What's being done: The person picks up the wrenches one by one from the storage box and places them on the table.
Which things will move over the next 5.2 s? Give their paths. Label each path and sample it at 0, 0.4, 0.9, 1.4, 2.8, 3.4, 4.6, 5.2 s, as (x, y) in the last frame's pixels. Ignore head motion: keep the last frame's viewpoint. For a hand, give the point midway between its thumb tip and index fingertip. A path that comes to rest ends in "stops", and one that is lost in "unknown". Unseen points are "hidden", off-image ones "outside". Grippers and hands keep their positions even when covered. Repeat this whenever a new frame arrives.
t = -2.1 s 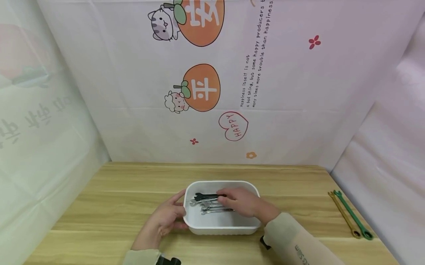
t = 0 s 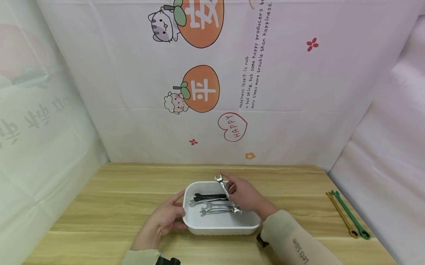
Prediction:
medium silver open-end wrench: (228, 194) (233, 191) (268, 185) (307, 207) (325, 216) (331, 211) stops
right hand: (229, 184) (237, 180) (271, 176) (309, 194) (328, 210) (334, 206) (234, 193) (226, 200)

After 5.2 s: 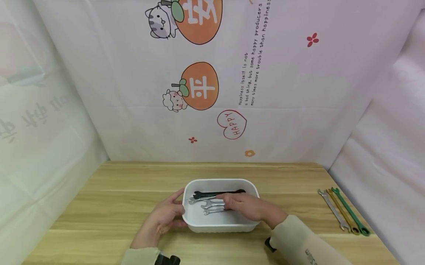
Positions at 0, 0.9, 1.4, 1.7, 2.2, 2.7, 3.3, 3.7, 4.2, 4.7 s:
small silver combination wrench: (220, 211) (223, 214) (223, 214) (224, 213) (226, 203) (238, 188) (275, 190) (305, 210) (320, 214) (318, 214)
right hand: (225, 198) (228, 212) (229, 211) (229, 208) (229, 197) (241, 181) (277, 181) (308, 199) (325, 206) (323, 204)

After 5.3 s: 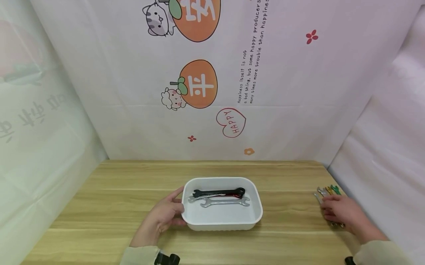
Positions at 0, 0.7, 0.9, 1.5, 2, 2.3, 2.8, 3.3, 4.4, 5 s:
large silver open-end wrench: (225, 202) (225, 202) (225, 202) (225, 202) (220, 206) (221, 208) (221, 208) (222, 209) (225, 205) (231, 193)
right hand: (326, 201) (295, 175) (263, 174) (226, 188) (225, 186) (225, 186) (225, 204) (226, 202) (228, 196) (234, 180)

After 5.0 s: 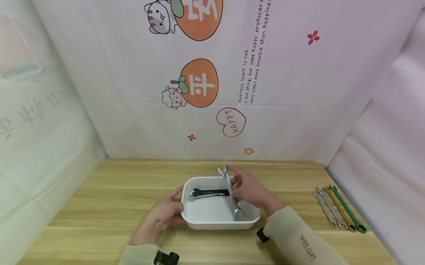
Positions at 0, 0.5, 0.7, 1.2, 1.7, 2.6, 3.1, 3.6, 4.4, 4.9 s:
large silver open-end wrench: (231, 193) (251, 183) (268, 183) (304, 200) (312, 211) (316, 210) (319, 210) stops
right hand: (234, 179) (256, 171) (272, 171) (308, 188) (317, 198) (317, 197) (320, 197) (300, 168) (217, 180) (213, 187)

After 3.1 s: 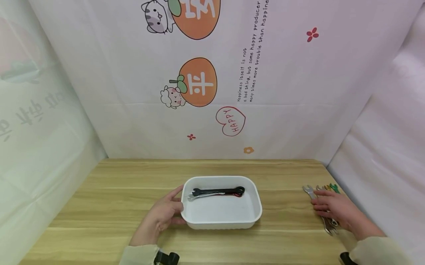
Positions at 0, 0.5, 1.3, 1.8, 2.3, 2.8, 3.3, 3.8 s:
small silver open-end wrench: (206, 195) (206, 195) (206, 195) (206, 195) (206, 195) (208, 200) (215, 207) (218, 209)
right hand: (321, 196) (300, 167) (217, 179) (212, 187) (211, 191) (213, 194) (222, 200) (225, 201)

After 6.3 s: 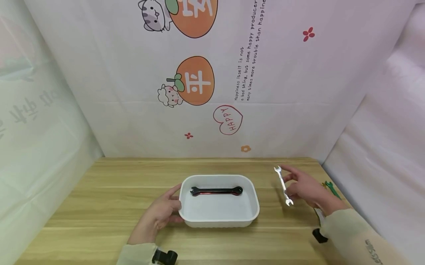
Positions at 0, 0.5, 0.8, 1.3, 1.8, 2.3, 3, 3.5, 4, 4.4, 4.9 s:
small silver open-end wrench: (284, 185) (302, 206) (302, 207) (303, 209) (308, 207) stops
black combination wrench: (216, 191) (216, 191) (216, 191) (216, 191) (216, 191) (216, 191) (216, 191) (215, 192) (215, 198) (214, 198) (213, 201)
right hand: (288, 179) (305, 197) (306, 200) (304, 195) (306, 194) (285, 171) (222, 177) (222, 183) (221, 189) (220, 197) (219, 200)

